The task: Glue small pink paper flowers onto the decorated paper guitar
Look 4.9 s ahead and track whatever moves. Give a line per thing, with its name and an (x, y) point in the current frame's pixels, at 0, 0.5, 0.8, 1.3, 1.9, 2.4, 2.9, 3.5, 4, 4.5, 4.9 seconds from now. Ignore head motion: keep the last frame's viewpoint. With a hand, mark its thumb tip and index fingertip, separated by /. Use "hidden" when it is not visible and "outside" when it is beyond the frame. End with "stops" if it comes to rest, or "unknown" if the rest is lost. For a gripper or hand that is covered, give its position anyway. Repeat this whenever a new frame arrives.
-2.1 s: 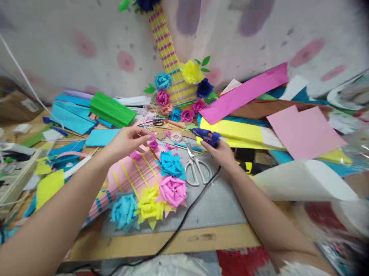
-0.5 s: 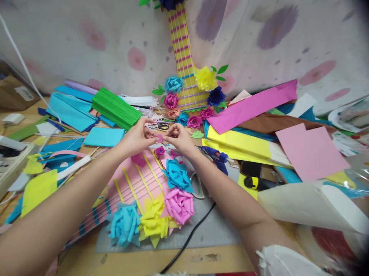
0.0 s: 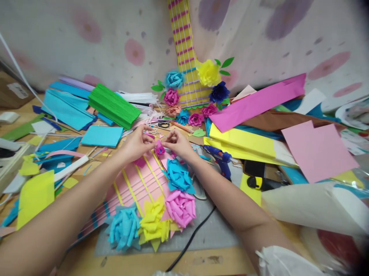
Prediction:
small pink paper petal: hidden hidden hidden hidden hidden hidden hidden (132, 156) (138, 158) (141, 159) (146, 155)
left hand: (161, 146)/(153, 132) (160, 143)/(154, 136) (158, 135)/(154, 137) (159, 135)/(155, 138) (157, 133)/(153, 138) (148, 141)/(144, 137) (134, 146)/(132, 144) (141, 164)/(137, 156) (146, 165)/(142, 164) (149, 161)/(144, 161) (154, 155)/(148, 156)
right hand: (159, 144)/(169, 138) (161, 147)/(168, 140) (165, 145)/(168, 139) (170, 150)/(167, 142) (174, 152)/(169, 143) (170, 154)/(163, 141) (161, 158)/(155, 144) (170, 146)/(168, 140) (173, 152)/(175, 154) (177, 155)/(179, 156) (169, 150)/(171, 148)

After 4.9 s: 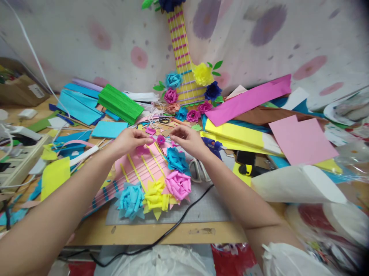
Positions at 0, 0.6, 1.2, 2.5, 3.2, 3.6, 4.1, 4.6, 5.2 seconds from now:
blue hot glue gun: (213, 146) (213, 146) (213, 146) (212, 144) (196, 139) (195, 140) (195, 139) (197, 138) (209, 141)
small pink paper petal: (149, 142) (155, 142) (146, 150) (164, 134) (166, 136) (167, 135) (168, 136) (168, 137) (168, 133)
left hand: (156, 141)/(151, 143) (158, 147)/(155, 145) (148, 149)/(145, 146) (164, 133)/(164, 132) (167, 135)/(164, 136) (168, 135)/(165, 136) (169, 137)/(165, 137) (169, 137)/(166, 137) (165, 130)/(164, 131)
right hand: (168, 137)/(170, 136) (154, 146)/(159, 138) (161, 140)/(165, 136) (206, 150)/(210, 150) (189, 146)/(189, 147) (188, 145)/(189, 147) (188, 144)/(189, 146) (190, 143)/(190, 143) (202, 144)/(204, 146)

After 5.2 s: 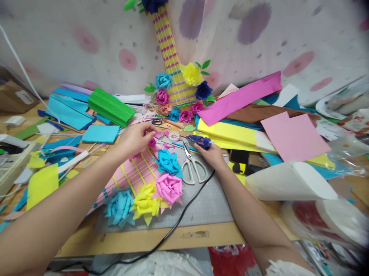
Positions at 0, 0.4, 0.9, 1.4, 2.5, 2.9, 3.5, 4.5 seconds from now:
left hand: (155, 133)/(154, 134) (160, 135)/(164, 126) (160, 136)/(164, 123) (143, 131)/(140, 124) (141, 138)/(140, 132) (142, 138)/(140, 133) (151, 123)/(155, 130) (128, 128)/(131, 132)
right hand: (194, 145)/(197, 146) (186, 134)/(194, 119) (164, 138)/(160, 128) (163, 138)/(159, 138) (159, 140)/(159, 140) (157, 142)/(158, 141) (161, 139)/(159, 138) (158, 146)/(156, 137)

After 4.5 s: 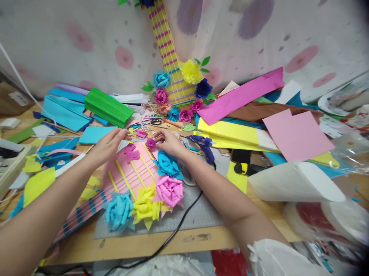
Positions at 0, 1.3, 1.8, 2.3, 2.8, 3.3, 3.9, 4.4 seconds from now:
blue hot glue gun: (203, 143) (203, 143) (203, 143) (203, 143) (204, 144) (203, 144) (205, 139) (182, 135)
small pink paper petal: hidden (132, 154) (133, 155) (133, 153) (133, 151) (133, 151) (131, 148) (141, 146)
left hand: (126, 129)/(129, 133) (138, 154)/(133, 152) (139, 154)/(136, 156) (138, 152)/(138, 154) (134, 150)/(134, 147) (135, 154)/(129, 153) (130, 146)/(129, 147) (140, 149)/(134, 139)
right hand: (158, 147)/(155, 138) (171, 147)/(174, 145) (187, 155)/(187, 155) (207, 162)/(216, 167) (202, 153)/(211, 150) (198, 150)/(204, 150) (200, 144)/(204, 142) (178, 144)/(179, 145)

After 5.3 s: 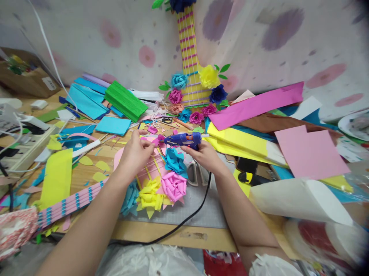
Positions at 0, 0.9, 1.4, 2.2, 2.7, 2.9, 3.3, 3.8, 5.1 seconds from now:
blue hot glue gun: (185, 140) (185, 139) (195, 134) (204, 138) stops
small pink paper petal: (156, 142) (158, 144) (160, 145) (157, 142) (157, 139) (156, 137) (155, 141) (148, 144) (164, 141)
left hand: (154, 145)/(148, 135) (156, 146)/(150, 135) (164, 146)/(154, 137) (161, 144)/(155, 145) (159, 139)/(156, 145) (158, 137)/(153, 144) (158, 137)/(152, 145) (153, 140)/(147, 147) (165, 141)/(162, 142)
right hand: (180, 147)/(179, 145) (180, 146)/(178, 144) (190, 139)/(190, 139) (199, 140)/(207, 134) (185, 135)/(188, 133) (169, 137)/(167, 137) (158, 137)/(157, 138) (165, 136)/(164, 140) (168, 143)/(168, 142)

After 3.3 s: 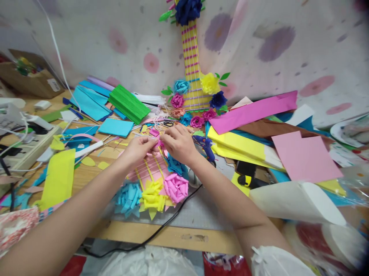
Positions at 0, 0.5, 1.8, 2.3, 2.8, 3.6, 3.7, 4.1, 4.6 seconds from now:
small pink paper petal: (159, 143) (151, 146) (167, 143) hidden hidden hidden hidden hidden hidden
left hand: (162, 139)/(156, 146) (157, 142)/(151, 148) (168, 143)/(165, 144) (161, 139)/(160, 139) (160, 142)/(160, 140) (163, 146)/(162, 143) stops
right hand: (162, 139)/(161, 140) (169, 138)/(167, 142) (171, 145)/(171, 144) (170, 146)/(170, 148) (167, 147)/(168, 148) (166, 147)/(168, 147) stops

